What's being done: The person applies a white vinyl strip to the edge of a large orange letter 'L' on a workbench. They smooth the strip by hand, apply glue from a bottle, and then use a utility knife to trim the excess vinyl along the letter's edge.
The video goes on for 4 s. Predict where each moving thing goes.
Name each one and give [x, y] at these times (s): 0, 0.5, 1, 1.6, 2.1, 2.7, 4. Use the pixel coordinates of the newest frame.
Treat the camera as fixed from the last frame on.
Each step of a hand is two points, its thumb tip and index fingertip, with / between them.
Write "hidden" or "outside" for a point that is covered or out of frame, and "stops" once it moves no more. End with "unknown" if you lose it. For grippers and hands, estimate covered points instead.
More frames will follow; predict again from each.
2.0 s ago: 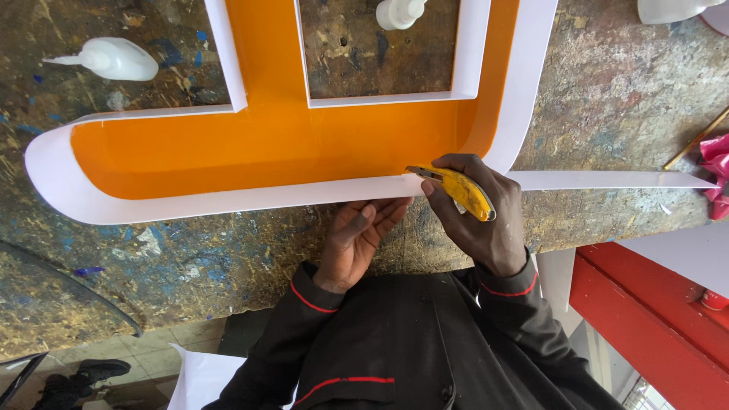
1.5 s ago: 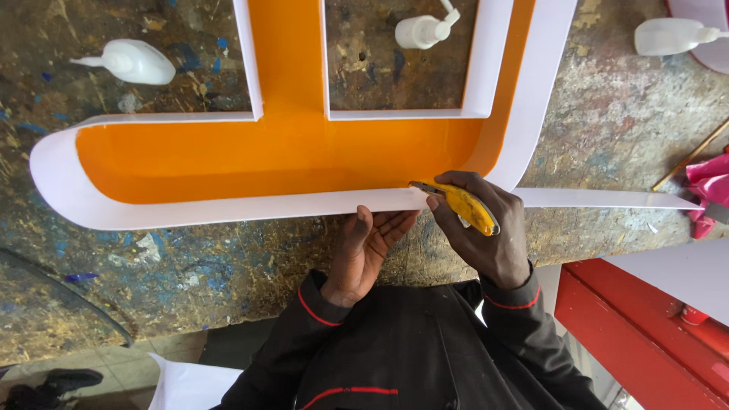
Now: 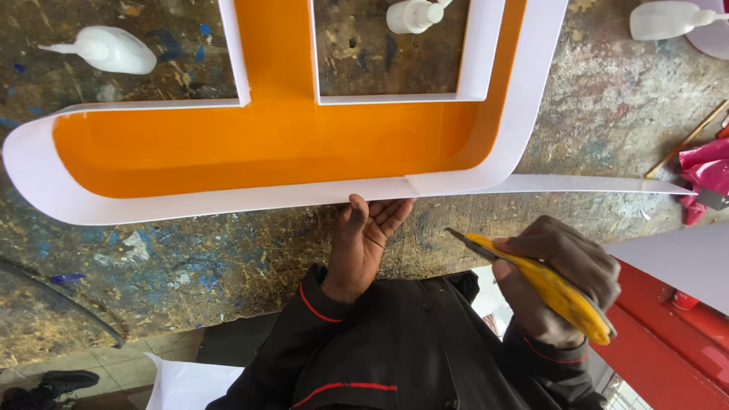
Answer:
yellow utility knife: [544, 284] [472, 208] [461, 201] [457, 203] [460, 202] [456, 208] [471, 246]
left hand: [356, 200]/[383, 198] [376, 202]/[397, 192] [382, 205]/[390, 182] [383, 204]/[392, 182] [389, 201]/[394, 178] [378, 205]/[391, 184] [374, 199]/[387, 217]
right hand: [491, 257]/[500, 249] [444, 199]/[449, 180] [433, 196]/[435, 172] [429, 194]/[428, 177] [433, 194]/[432, 176] [431, 203]/[429, 185] [454, 234]/[452, 229]

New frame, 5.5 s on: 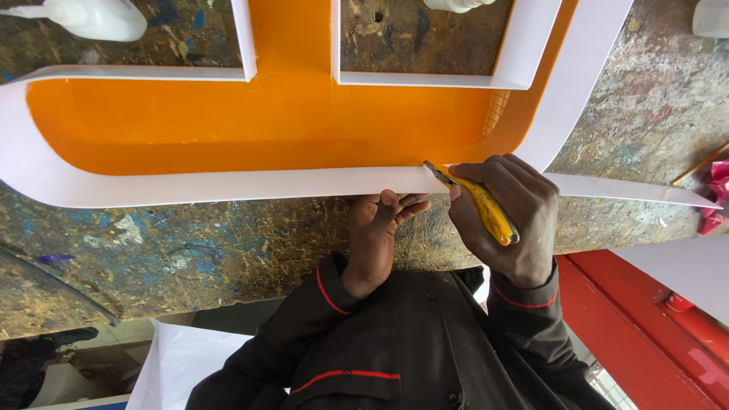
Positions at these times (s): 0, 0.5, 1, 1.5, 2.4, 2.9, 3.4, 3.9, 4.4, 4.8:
yellow utility knife: [481, 204] [479, 209] [506, 258] [487, 207] [503, 245] [505, 207] [486, 197] [569, 332] [500, 191] [490, 190]
left hand: [392, 198]/[418, 181] [395, 193]/[420, 185] [394, 190]/[401, 210] [394, 190]/[407, 174] [393, 182]/[415, 184] [397, 184]/[418, 189] [396, 185]/[419, 168] [394, 175]/[417, 167] [393, 174]/[421, 164] [395, 175]/[413, 152]
right hand: [453, 187]/[452, 177] [455, 197]/[454, 183] [492, 249]/[487, 233] [461, 192]/[460, 175] [485, 231]/[477, 215] [478, 191]/[476, 179] [461, 182]/[460, 171] [495, 246]/[489, 231] [480, 171]/[471, 160] [461, 169]/[458, 163]

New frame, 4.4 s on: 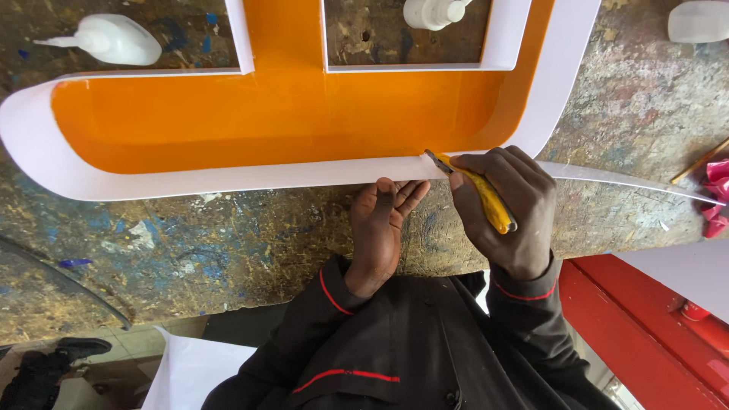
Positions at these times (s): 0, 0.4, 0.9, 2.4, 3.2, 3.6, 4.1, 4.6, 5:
yellow utility knife: [478, 191] [469, 191] [550, 307] [570, 258] [473, 188] [578, 316] [503, 211] [578, 307] [515, 207]
left hand: [386, 181]/[413, 172] [387, 182]/[406, 161] [391, 181]/[403, 187] [389, 180]/[411, 180] [391, 180]/[401, 158] [395, 177]/[400, 188] [387, 177]/[408, 172] [391, 173]/[402, 188] [408, 181]/[415, 176]
right hand: [458, 173]/[451, 163] [442, 172]/[440, 167] [517, 272]/[503, 256] [548, 240]/[543, 226] [450, 170]/[444, 164] [548, 287]/[537, 268] [478, 193]/[476, 184] [544, 264]/[544, 272] [478, 198]/[506, 186]

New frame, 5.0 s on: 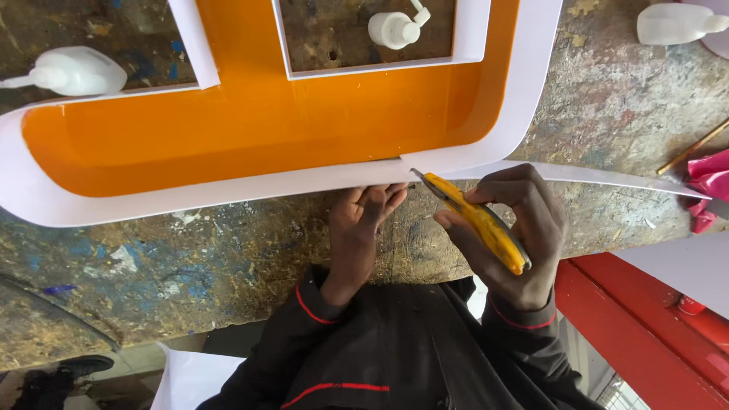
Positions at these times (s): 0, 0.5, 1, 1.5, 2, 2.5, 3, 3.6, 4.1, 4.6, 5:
yellow utility knife: [482, 223] [504, 184] [499, 176] [462, 165] [448, 175] [462, 207] [474, 201] [463, 192] [459, 190] [604, 297] [470, 178]
left hand: [381, 198]/[390, 191] [379, 199]/[379, 181] [382, 168]/[379, 167] [383, 158]/[377, 165] [393, 158]/[382, 155] [385, 161]/[380, 158] [375, 163]/[379, 156] [376, 169]/[384, 157] [380, 172]/[386, 153] [388, 145]/[385, 154] [378, 166]/[387, 143]
right hand: [446, 215]/[472, 203] [481, 191]/[493, 164] [466, 176]/[478, 152] [431, 148]/[432, 141] [419, 159]/[417, 158] [430, 184]/[432, 185] [444, 175]/[438, 177] [430, 168]/[426, 170] [428, 167]/[423, 169] [576, 271]/[561, 260] [435, 155]/[436, 157]

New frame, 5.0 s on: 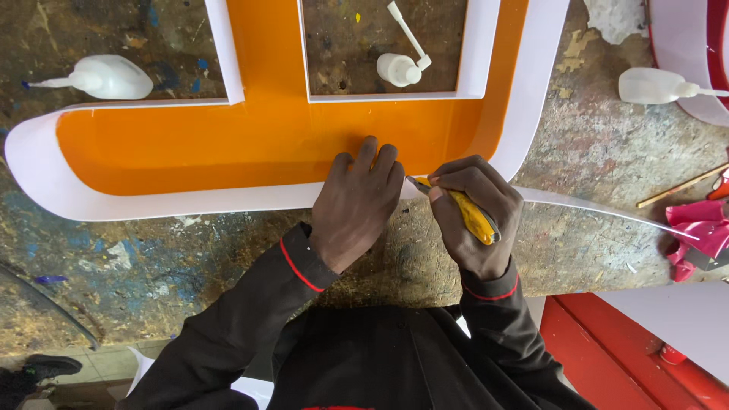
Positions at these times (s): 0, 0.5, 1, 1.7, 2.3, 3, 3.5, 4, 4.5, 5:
yellow utility knife: [462, 208] [564, 358] [468, 202] [523, 293] [480, 235] [490, 249] [479, 248] [512, 276] [490, 231] [515, 295]
left hand: [378, 189]/[389, 168] [382, 178]/[381, 178] [388, 187]/[391, 165] [387, 175]/[388, 172] [386, 179]/[386, 171] [382, 171]/[386, 163] [385, 172]/[386, 162] [388, 164]/[389, 170] [395, 155]/[394, 168] [394, 154]/[392, 169]
right hand: [432, 185]/[432, 186] [460, 235]/[461, 225] [439, 175]/[439, 179] [485, 251]/[475, 244] [452, 209]/[447, 210] [461, 217]/[460, 218] [456, 227]/[451, 225] [496, 256]/[492, 245] [472, 205]/[460, 202] [478, 259]/[474, 252]

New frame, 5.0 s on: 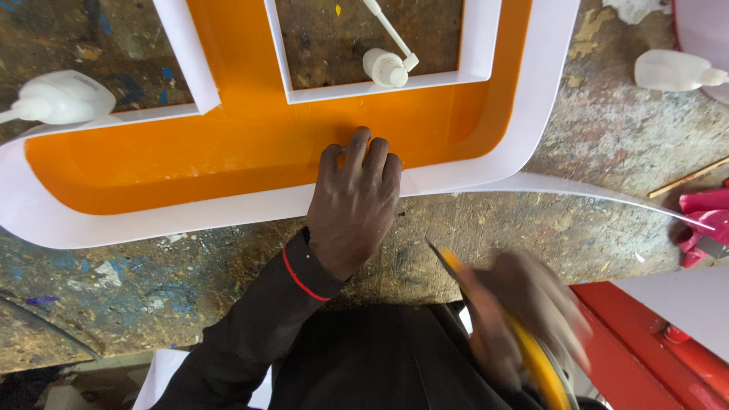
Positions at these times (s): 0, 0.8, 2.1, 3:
yellow utility knife: [510, 330] [473, 249] [459, 258] [495, 261]
right hand: [472, 288]/[467, 280] [450, 231]/[446, 223] [440, 226]/[442, 232] [467, 239]/[462, 230]

